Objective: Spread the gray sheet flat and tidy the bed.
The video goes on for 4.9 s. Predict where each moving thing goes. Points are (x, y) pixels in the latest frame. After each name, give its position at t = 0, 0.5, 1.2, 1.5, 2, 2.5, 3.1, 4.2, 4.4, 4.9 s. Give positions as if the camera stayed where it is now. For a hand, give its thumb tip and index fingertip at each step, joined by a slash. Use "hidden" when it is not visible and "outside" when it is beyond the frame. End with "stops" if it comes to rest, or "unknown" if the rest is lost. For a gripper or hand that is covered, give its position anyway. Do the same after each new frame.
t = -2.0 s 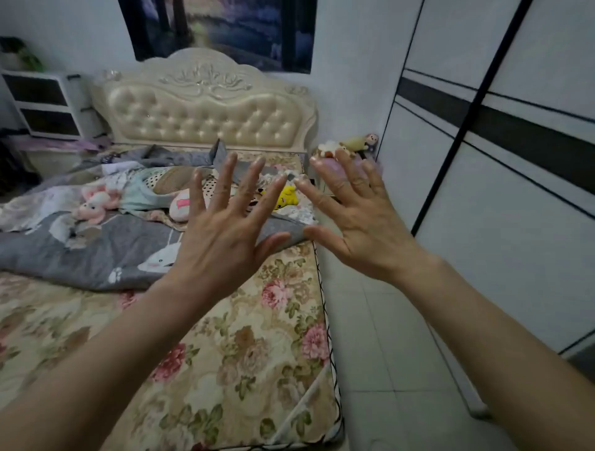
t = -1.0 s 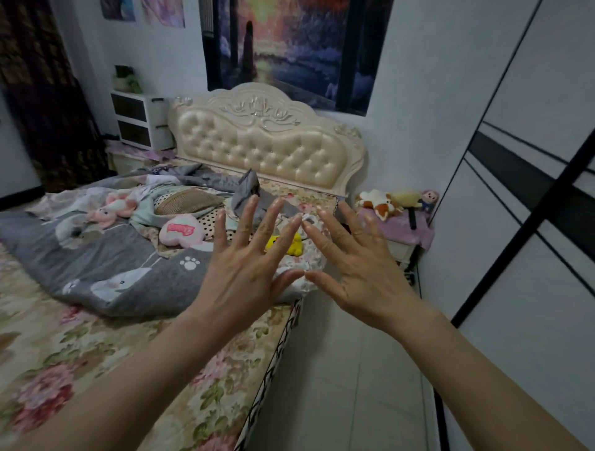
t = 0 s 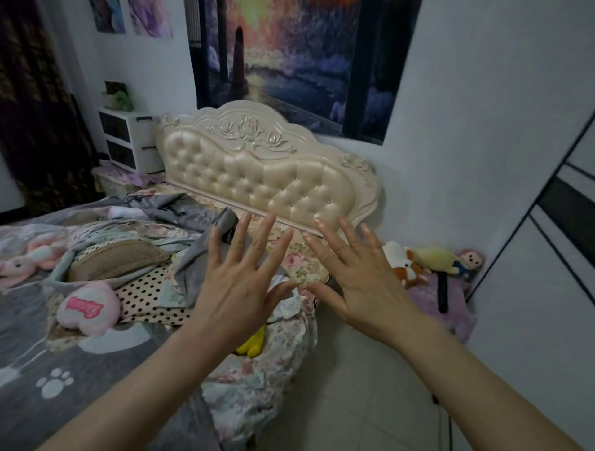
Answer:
gray rabbit-print sheet: (74, 372) (74, 372) (74, 372) (74, 372) (74, 372) (74, 372) (222, 277) (253, 230) (256, 242) (272, 256)
left hand: (296, 277)/(285, 231) (309, 210)/(300, 184) (278, 173)/(268, 160) (253, 179)/(242, 167) (235, 228)/(223, 221) (204, 266)/(196, 245) (205, 275)/(197, 269) (293, 213)/(296, 218) (312, 222)/(315, 223) (319, 237)/(325, 225)
right hand: (310, 280)/(309, 231) (326, 210)/(321, 185) (294, 171)/(287, 156) (276, 180)/(267, 169) (250, 219)/(240, 211) (216, 244)/(205, 237) (206, 264)/(197, 247) (308, 215)/(300, 217) (325, 225)/(319, 221) (339, 234)/(336, 235)

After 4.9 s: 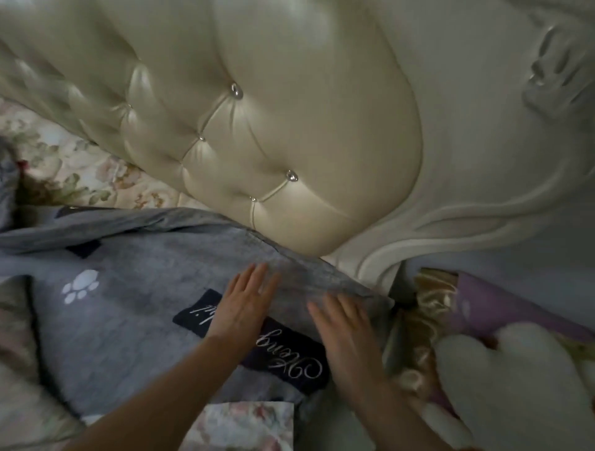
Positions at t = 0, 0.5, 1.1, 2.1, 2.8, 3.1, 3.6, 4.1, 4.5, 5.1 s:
gray rabbit-print sheet: (167, 298) (153, 305) (132, 253) (39, 203) (61, 181) (54, 184) (117, 248) (187, 317) (202, 345) (119, 337)
white floral sheet: (28, 381) (28, 381) (28, 381) (28, 381) (28, 381) (28, 381) (28, 381) (28, 381) (28, 381) outside
left hand: (260, 308)/(280, 262) (250, 314)/(243, 281) (213, 235)/(206, 214) (24, 167)/(32, 155) (119, 175)/(119, 160) (124, 190)/(122, 173) (229, 277)/(229, 254) (292, 362)/(284, 336) (303, 405)/(300, 398) (185, 430)/(195, 401)
right hand: (324, 326)/(317, 306) (278, 337)/(266, 311) (214, 253)/(218, 235) (100, 193)/(97, 182) (124, 207)/(126, 183) (125, 209)/(127, 188) (251, 291)/(262, 264) (321, 329)/(316, 300) (337, 326)/(329, 317) (235, 435)/(228, 423)

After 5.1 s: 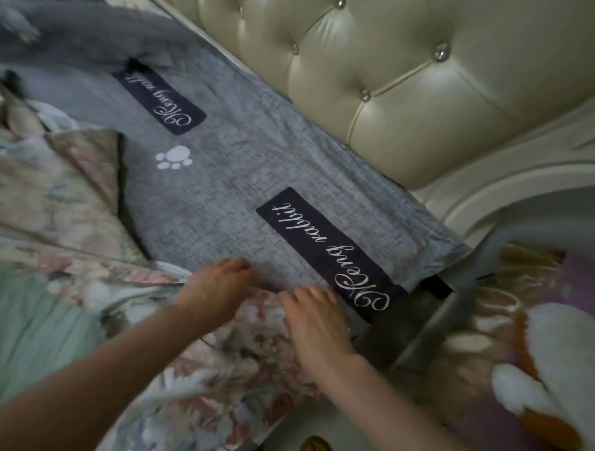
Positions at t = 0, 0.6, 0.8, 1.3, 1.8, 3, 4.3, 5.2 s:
white floral sheet: (195, 358) (275, 321) (340, 315) (279, 305) (259, 282) (264, 251) (66, 429) (66, 429)
left hand: (241, 297)/(253, 277) (331, 223)/(330, 223) (454, 194)/(454, 192) (351, 248)/(378, 225) (272, 229)/(279, 211) (278, 180)/(279, 153) outside unknown
right hand: (292, 313)/(283, 305) (448, 274)/(438, 275) (557, 250)/(555, 247) (391, 288)/(388, 274) (333, 228)/(327, 225) (289, 189)/(296, 168) outside unknown

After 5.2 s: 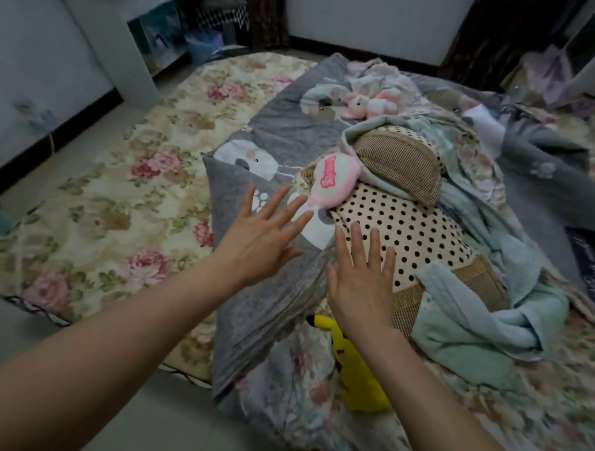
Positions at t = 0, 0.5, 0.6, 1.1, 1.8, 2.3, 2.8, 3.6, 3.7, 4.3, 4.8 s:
gray rabbit-print sheet: (270, 293) (270, 293) (270, 293) (270, 293) (272, 191) (235, 204) (210, 225) (193, 239) (179, 242) (103, 225) (61, 204)
left hand: (298, 250)/(305, 209) (250, 239)/(263, 219) (254, 239)/(268, 220) (268, 228)/(284, 215) (299, 221)/(308, 204) (233, 247)/(256, 246) (163, 279)/(176, 278) (172, 301)/(183, 316) (142, 300)/(158, 306) (51, 249)/(83, 251) (8, 226)/(37, 222)
right hand: (331, 262)/(343, 228) (279, 249)/(301, 233) (277, 248)/(299, 237) (277, 252)/(301, 245) (306, 231)/(319, 206) (251, 242)/(261, 241) (171, 276)/(179, 276) (147, 322)/(165, 315) (128, 316)/(142, 309) (36, 262)/(53, 255) outside

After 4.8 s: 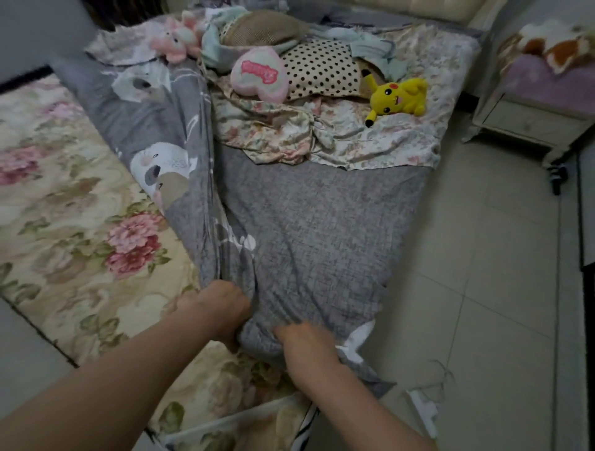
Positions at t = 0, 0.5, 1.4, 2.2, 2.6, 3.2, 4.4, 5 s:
gray rabbit-print sheet: (256, 214) (212, 254) (220, 288) (175, 198) (174, 199) (105, 200) (105, 156) (141, 160)
left hand: (238, 346)/(236, 312) (206, 380)/(220, 343) outside/(242, 432) (147, 261)/(168, 237) (176, 239)/(203, 234) (17, 313)/(24, 312) (55, 165)/(83, 157) (123, 180)/(135, 181)
right hand: (294, 337)/(286, 347) (258, 394)/(247, 375) outside/(243, 445) (172, 276)/(206, 253) (159, 262)/(197, 241) (59, 319)/(65, 318) (71, 191)/(90, 188) (113, 200)/(114, 202)

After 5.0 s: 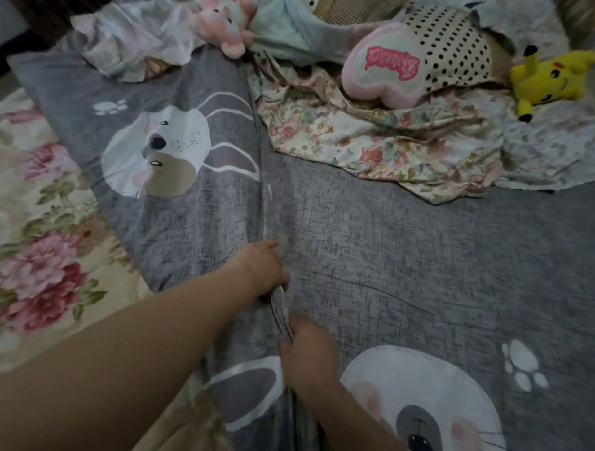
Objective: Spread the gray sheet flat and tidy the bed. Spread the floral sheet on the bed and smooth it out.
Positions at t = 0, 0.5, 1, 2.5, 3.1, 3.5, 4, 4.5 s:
gray rabbit-print sheet: (302, 246) (206, 303) (211, 334) hidden hidden hidden hidden hidden
left hand: (268, 282)/(277, 275) outside outside unknown
right hand: (289, 333)/(285, 333) outside outside unknown

